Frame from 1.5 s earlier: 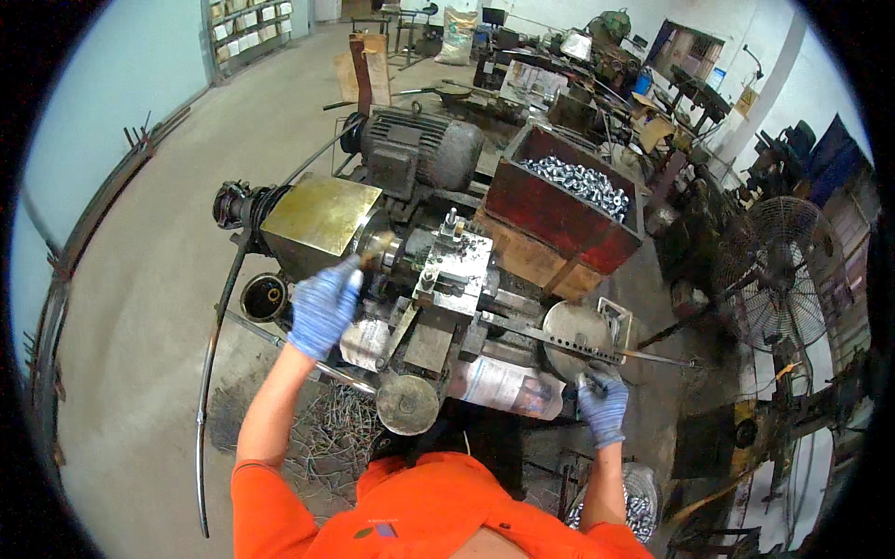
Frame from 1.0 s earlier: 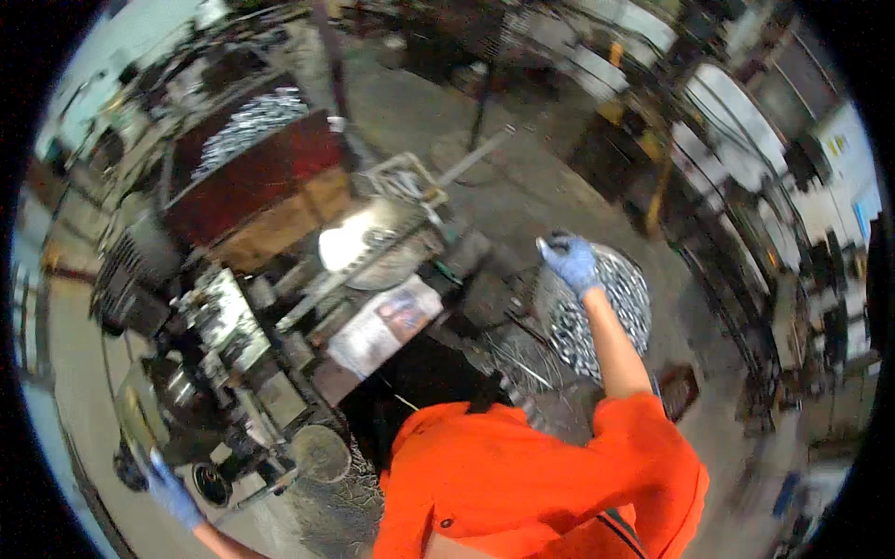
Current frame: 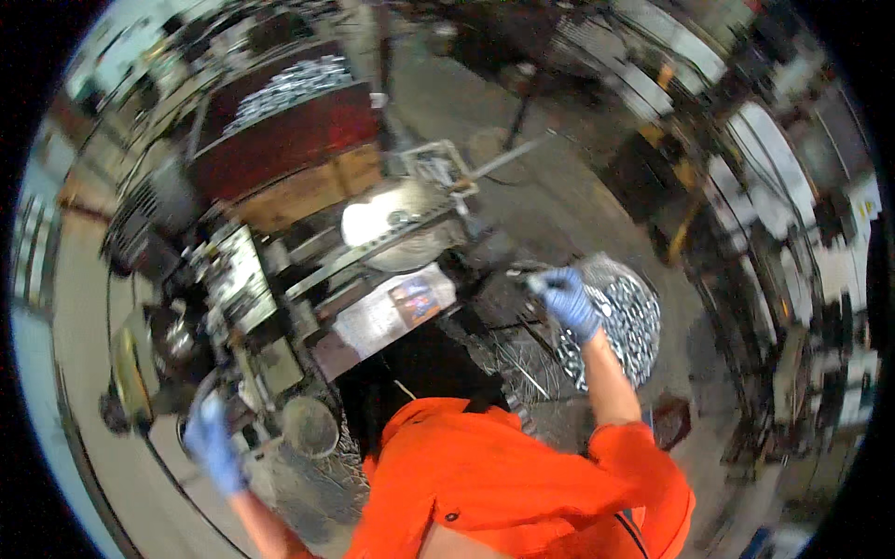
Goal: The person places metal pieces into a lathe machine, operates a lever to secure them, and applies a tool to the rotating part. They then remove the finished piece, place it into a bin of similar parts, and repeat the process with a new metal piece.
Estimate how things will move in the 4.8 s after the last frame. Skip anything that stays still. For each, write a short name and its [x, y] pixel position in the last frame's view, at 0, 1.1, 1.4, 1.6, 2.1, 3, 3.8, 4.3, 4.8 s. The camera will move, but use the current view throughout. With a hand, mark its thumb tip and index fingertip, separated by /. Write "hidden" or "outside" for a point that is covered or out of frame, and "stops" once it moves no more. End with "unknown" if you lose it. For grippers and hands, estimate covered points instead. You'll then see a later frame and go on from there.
small shiny metal piece: [531, 282] [288, 382] [207, 337] [206, 319] [201, 320] hidden [201, 319] stops
long steel clamping lever: [175, 482] [175, 482] [175, 482] [198, 517] [198, 517] [168, 529] [174, 542] stops
steel feed lever with large disc: [506, 158] [506, 158] [506, 158] [506, 158] [506, 158] [506, 158] [506, 158] [514, 162] [544, 227]
steel lathe tool carriage: [238, 279] [238, 279] [238, 279] [238, 279] [238, 279] [238, 279] [238, 279] [238, 279] [223, 295]
left hand: [217, 393]/[214, 378] [299, 396]/[308, 391] [202, 476]/[195, 469] [214, 528]/[208, 527] [227, 523]/[233, 529] [206, 549]/[205, 549] [258, 448]/[257, 448] [233, 466]/[227, 465] [198, 447]/[208, 449]
right hand: [533, 288]/[527, 287] [311, 404]/[301, 381] [221, 351]/[223, 326] [219, 341]/[226, 309] [208, 342]/[219, 311] [206, 341]/[218, 308] [340, 248]/[349, 230] [509, 175]/[513, 152] [569, 240]/[588, 236]

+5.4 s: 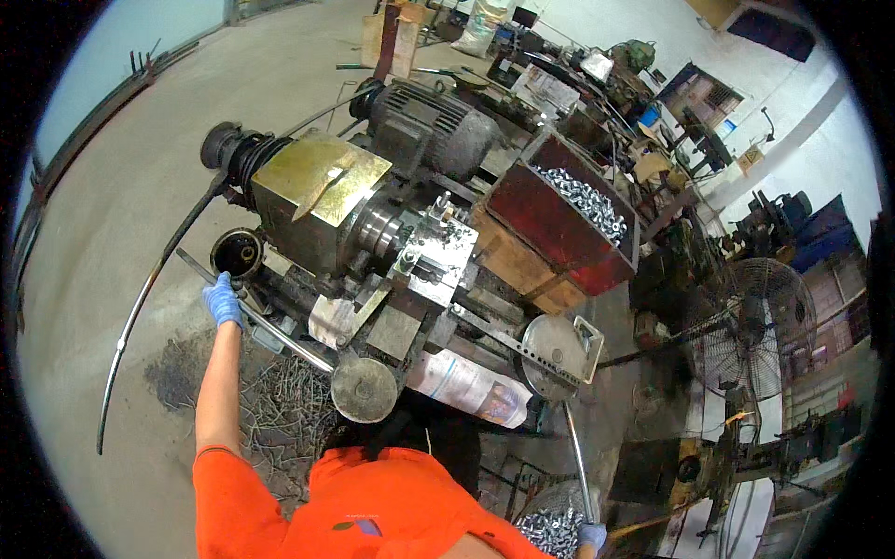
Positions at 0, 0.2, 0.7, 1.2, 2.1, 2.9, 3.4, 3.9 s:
steel feed lever with large disc: [579, 461] [579, 462] [575, 460] [573, 462] [564, 473] [564, 477] [562, 475] [569, 461]
right hand: [585, 521]/[593, 526] [585, 521]/[592, 528] [582, 523]/[589, 528] [579, 527]/[587, 532] [571, 537]/[577, 539] [566, 538]/[571, 542] [564, 539]/[570, 544] [566, 480]/[577, 483]

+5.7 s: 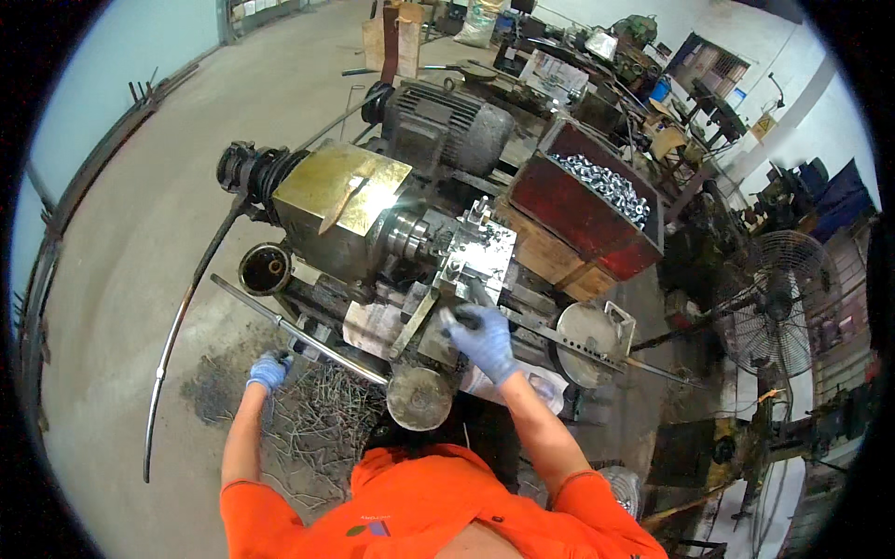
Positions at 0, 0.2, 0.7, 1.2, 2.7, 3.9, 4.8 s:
small shiny metal piece: hidden hidden hidden hidden hidden [494, 357] [424, 251]
long steel clamping lever: [176, 324] [176, 324] [176, 324] [214, 322] hidden [220, 365] [206, 329]
left hand: [290, 360]/[283, 358] [283, 353]/[278, 353] [164, 326]/[163, 327] [222, 365]/[202, 359] [330, 310]/[324, 309] [492, 347]/[494, 359] [199, 335]/[192, 319]
right hand: [440, 320]/[452, 317] [444, 321]/[449, 317] [406, 267]/[430, 256] [404, 260]/[430, 254] [578, 483]/[584, 492] [491, 393]/[497, 374] [413, 270]/[439, 255]

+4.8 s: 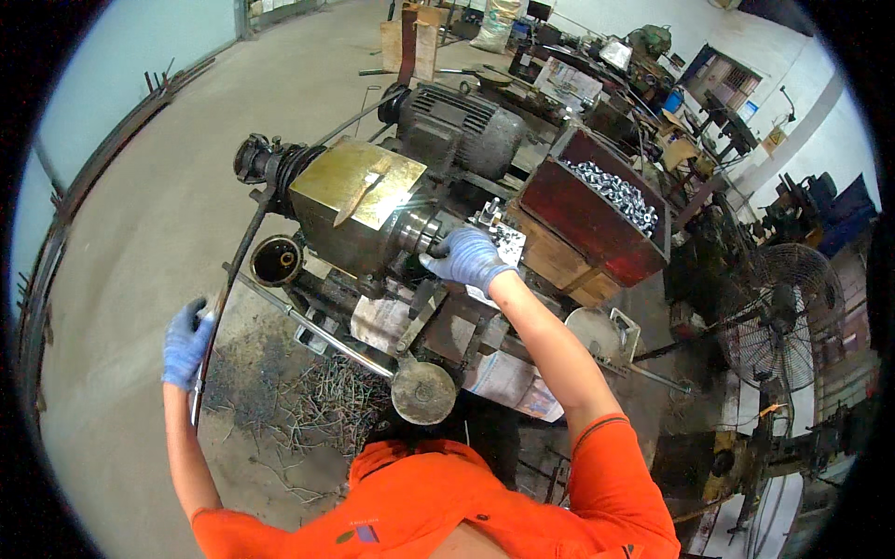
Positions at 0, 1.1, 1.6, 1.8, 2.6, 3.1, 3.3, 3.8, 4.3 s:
wooden-handled brush: [362, 191] [362, 191] [362, 191] [362, 191] [393, 246] [414, 268] [365, 214] [358, 203] [358, 203]
long steel clamping lever: [218, 310] [187, 301] [194, 293] [188, 311] stops
left hand: [210, 317]/[204, 301] [166, 337]/[164, 332] [174, 333]/[167, 328] [183, 337]/[175, 330] [388, 257]/[386, 242] [407, 275]/[407, 262] [362, 233]/[362, 217] [255, 273]/[256, 272] [299, 328]/[294, 325]
right hand: [424, 265]/[450, 252] [411, 259]/[440, 259] [426, 246]/[453, 250] [494, 259]/[506, 262] [550, 414]/[552, 417] [553, 416]/[556, 417] [568, 408]/[572, 411] [649, 372]/[655, 373] [656, 385]/[673, 377]

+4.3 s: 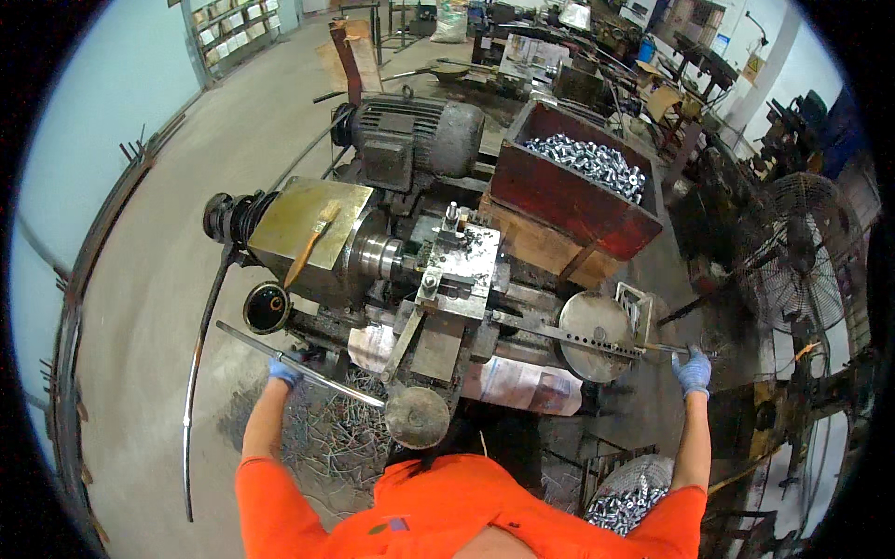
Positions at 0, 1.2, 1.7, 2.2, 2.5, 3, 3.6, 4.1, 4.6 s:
steel feed lever with large disc: [681, 351] [646, 431] [645, 431] [644, 436] [642, 442] [640, 443] [639, 447] stops
steel lathe tool carriage: [459, 268] [439, 275] [436, 276] [445, 274] [452, 272] [454, 270] [459, 273] stops
left hand: [305, 366]/[301, 364] [256, 324]/[261, 331] stops
right hand: [676, 356]/[692, 343] [661, 484]/[670, 488] [659, 488]/[666, 490] [654, 489]/[666, 488] [653, 492]/[661, 497] [649, 497]/[658, 502] [647, 499]/[653, 505] [642, 502]/[652, 506] [641, 505]/[649, 507]

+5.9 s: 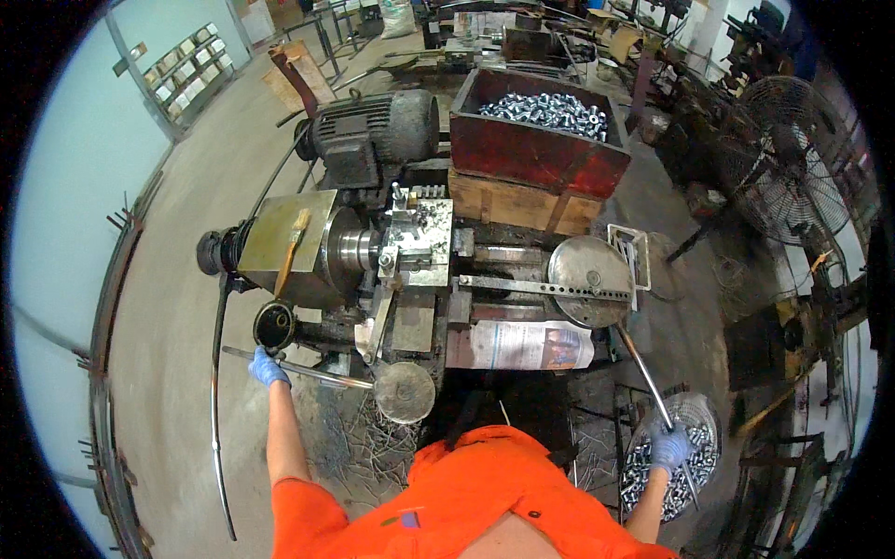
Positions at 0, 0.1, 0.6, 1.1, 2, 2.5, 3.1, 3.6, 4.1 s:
wooden-handled brush: [292, 250] [292, 250] [292, 250] [292, 250] [292, 250] [292, 250] [292, 250] [290, 250] [382, 261]
small shiny metal piece: hidden hidden [389, 255] [389, 255] [395, 246] [406, 240] [420, 231] hidden hidden
long steel clamping lever: [215, 389] [215, 389] [215, 389] [215, 389] [215, 389] [235, 384] [221, 413] stops
steel feed lever with large disc: [654, 394] [655, 388] [673, 289] [683, 297] stops
left hand: [261, 342]/[267, 343] [261, 342]/[267, 343] [268, 342]/[274, 346] [338, 361]/[328, 364] [206, 370]/[206, 366] [246, 401]/[247, 417] [257, 325]/[239, 310] [293, 275]/[278, 254] [374, 289]/[369, 275]
right hand: [661, 426]/[675, 427] [657, 404]/[670, 405] [678, 298]/[698, 286] [633, 371]/[646, 372] [381, 271]/[402, 252] [362, 272]/[382, 257] [380, 239]/[414, 229] [523, 218]/[535, 193] [594, 298]/[599, 283]

